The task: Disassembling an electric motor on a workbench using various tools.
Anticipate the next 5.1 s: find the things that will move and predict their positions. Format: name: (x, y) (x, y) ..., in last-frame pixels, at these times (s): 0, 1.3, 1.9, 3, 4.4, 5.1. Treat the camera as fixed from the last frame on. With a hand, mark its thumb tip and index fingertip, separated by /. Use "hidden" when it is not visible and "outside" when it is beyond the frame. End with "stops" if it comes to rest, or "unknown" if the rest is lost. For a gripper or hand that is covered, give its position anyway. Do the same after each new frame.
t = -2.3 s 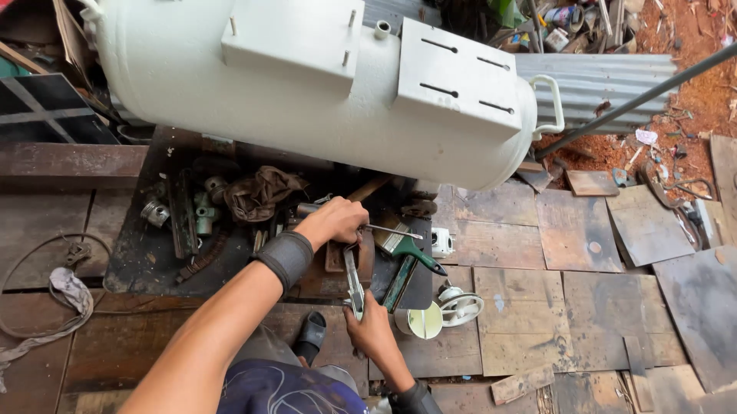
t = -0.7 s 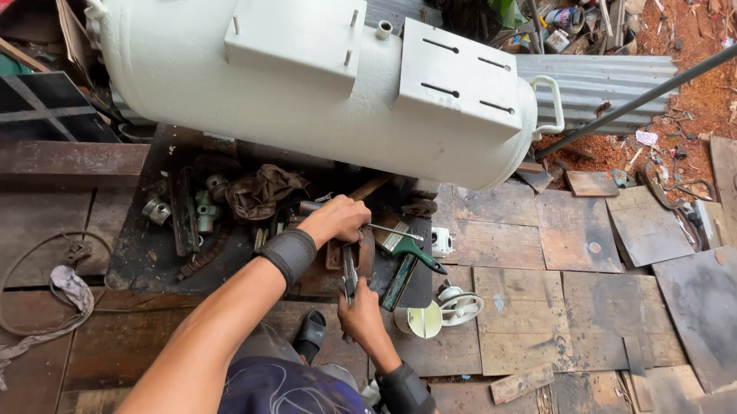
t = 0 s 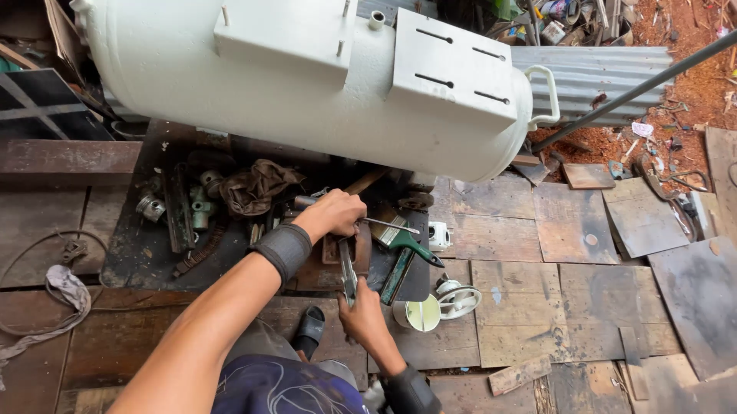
blue-handled screwdriver: (357, 216) (357, 217) (357, 217) (357, 220) (293, 205) (281, 207)
utility knife: (349, 281) (346, 276) (350, 278) (352, 279) (395, 305) (412, 318)
left hand: (353, 232)/(353, 221) (354, 231)/(353, 221) (355, 233)/(356, 221) (353, 235)/(354, 223) (304, 206)/(287, 224) (308, 219)/(313, 214)
right hand: (340, 294)/(354, 291) (335, 285)/(348, 287) (341, 290)/(354, 290) (350, 295)/(359, 287) (381, 319)/(389, 321) (394, 329)/(400, 332)

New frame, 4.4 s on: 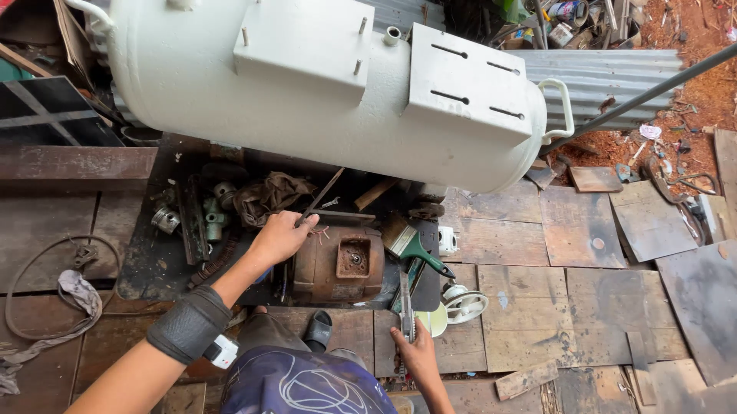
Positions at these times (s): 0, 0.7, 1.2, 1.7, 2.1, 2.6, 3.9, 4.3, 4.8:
blue-handled screwdriver: (304, 216) (293, 220) (298, 253) (309, 251) (323, 272) (329, 274) (327, 284) (310, 257) (319, 258)
utility knife: (407, 315) (423, 327) (434, 311) (403, 273) (421, 303) (424, 291) (413, 265) (406, 273) (430, 267)
small taped wire piece: (321, 230) (330, 224) (340, 231) (360, 279) (379, 292) (382, 300) (370, 285) (354, 283) (367, 270)
left hand: (316, 217)/(299, 234) (321, 232)/(325, 226) (327, 257)/(325, 239) (355, 274)/(353, 265) (371, 304)/(371, 287) (376, 302)/(372, 299) (349, 289)/(365, 277) (350, 268)/(351, 277) (358, 273)/(361, 276)
right hand: (392, 329)/(400, 330) (405, 338)/(411, 340) (413, 323)/(421, 326) (360, 292)/(364, 281) (386, 308)/(383, 303) (393, 311)/(386, 308) (369, 289)/(368, 279) (362, 293)/(366, 286) (382, 272)/(382, 266)

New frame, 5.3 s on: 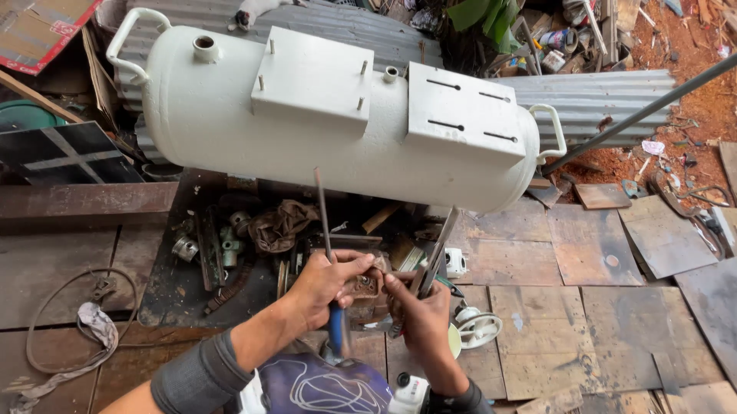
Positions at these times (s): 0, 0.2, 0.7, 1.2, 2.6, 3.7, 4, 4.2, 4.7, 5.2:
blue-handled screwdriver: (330, 262) (328, 263) (329, 256) (283, 225) (334, 275) (232, 235) (254, 297) (274, 330) (336, 273) (357, 272)
utility knife: (432, 267) (432, 262) (411, 274) (463, 286) (451, 315) (475, 318) (433, 306) (412, 296) (388, 319) (378, 312)
small taped wire piece: (379, 266) (381, 263) (372, 275) (322, 222) (396, 297) hidden hidden hidden hidden hidden
left hand: (367, 257)/(372, 265) (376, 275)/(378, 261) (367, 248)/(369, 255) (325, 226)/(325, 233) (384, 303)/(383, 296) (241, 239)/(234, 213) (269, 298)/(265, 293) (280, 340)/(275, 334) (351, 284)/(350, 280) (362, 275)/(361, 269)
right hand: (390, 279)/(386, 283) (393, 275)/(390, 276) (378, 288)/(380, 285) (436, 295)/(430, 294) (395, 307)/(402, 297) (442, 319)/(444, 305) (417, 318)/(423, 308) (407, 312)/(416, 301) (382, 325)/(385, 317) (372, 319)/(375, 312)

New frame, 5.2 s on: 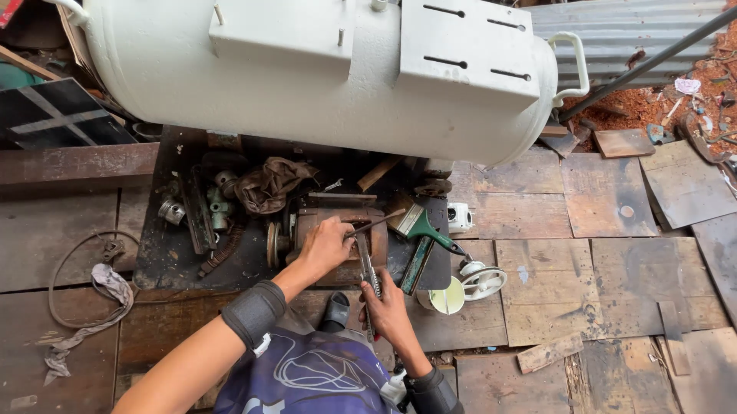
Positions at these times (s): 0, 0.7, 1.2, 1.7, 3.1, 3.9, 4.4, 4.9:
blue-handled screwdriver: (348, 235) (347, 229) (344, 228) (337, 231) (353, 231) (352, 229) (280, 202) (287, 248)
utility knife: (368, 276) (363, 275) (365, 277) (366, 273) (392, 294) (386, 293) (399, 285) (409, 240)
left hand: (353, 238)/(352, 232) (349, 234)/(345, 232) (347, 234)/(344, 227) (341, 234)/(340, 226) (358, 238)/(358, 228) (352, 241)/(348, 242) (302, 203)/(295, 201) (302, 254)/(291, 261)
right hand: (362, 283)/(366, 275) (359, 275)/(357, 275) (365, 269)/(357, 271) (365, 268)/(357, 271) (389, 295)/(389, 289) (380, 294)/(380, 291) (392, 286)/(394, 281) (405, 249)/(415, 242)

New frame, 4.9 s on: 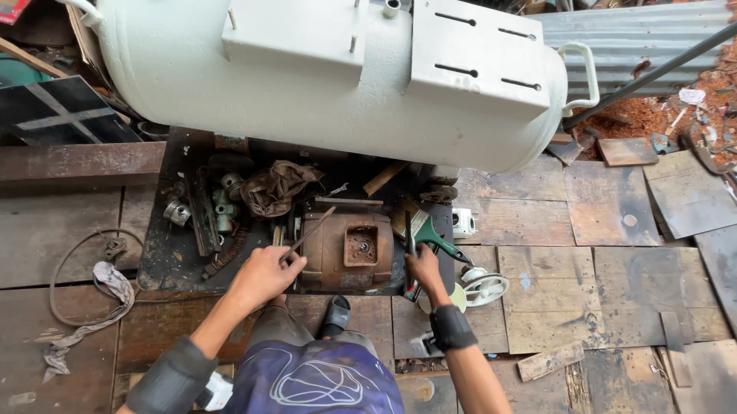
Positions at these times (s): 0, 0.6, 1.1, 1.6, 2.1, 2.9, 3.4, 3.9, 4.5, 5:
blue-handled screwdriver: (289, 252) (253, 266) (383, 234) (412, 314) (444, 293) (307, 240) (372, 238) (371, 233) (343, 221) (342, 224)
utility knife: (411, 244) (405, 218) (396, 200) stops
green-handled paintbrush: (426, 231) (426, 231) (426, 231) (426, 231) (426, 231) (429, 231) (471, 248) (427, 267) (382, 242) (397, 239)
left hand: (304, 259)/(293, 265) (263, 270)/(256, 273) (390, 236)/(392, 241) (357, 280)/(354, 218) (369, 281)/(358, 219) (319, 246)/(315, 253) (369, 251)/(360, 252) (368, 247)/(366, 247) (347, 230)/(351, 222) (348, 229)/(356, 224)
right hand: (407, 253)/(416, 246) (403, 221)/(411, 222) (378, 300)/(380, 268) (422, 349)/(430, 334) (443, 316)/(439, 326) (450, 249)/(462, 254) (512, 223)/(512, 225) (409, 267)/(418, 259) (374, 255)/(386, 244) (378, 252)/(389, 244)

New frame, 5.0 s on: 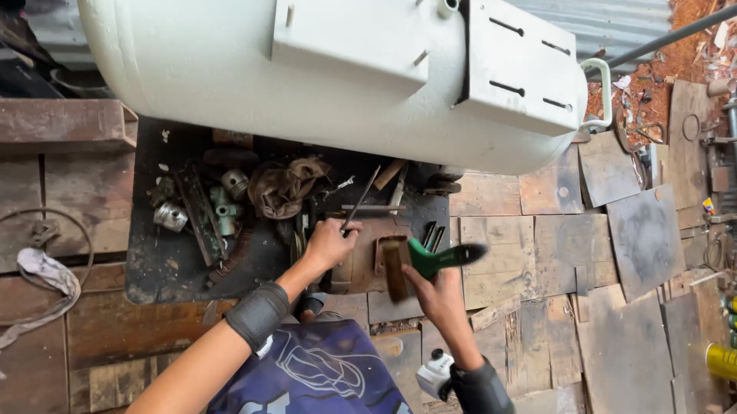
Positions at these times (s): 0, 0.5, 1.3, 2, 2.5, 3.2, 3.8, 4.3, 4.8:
green-handled paintbrush: (424, 262) (429, 267) (408, 260) (407, 255) (428, 267) (415, 249) (418, 256) (416, 259) (410, 257)

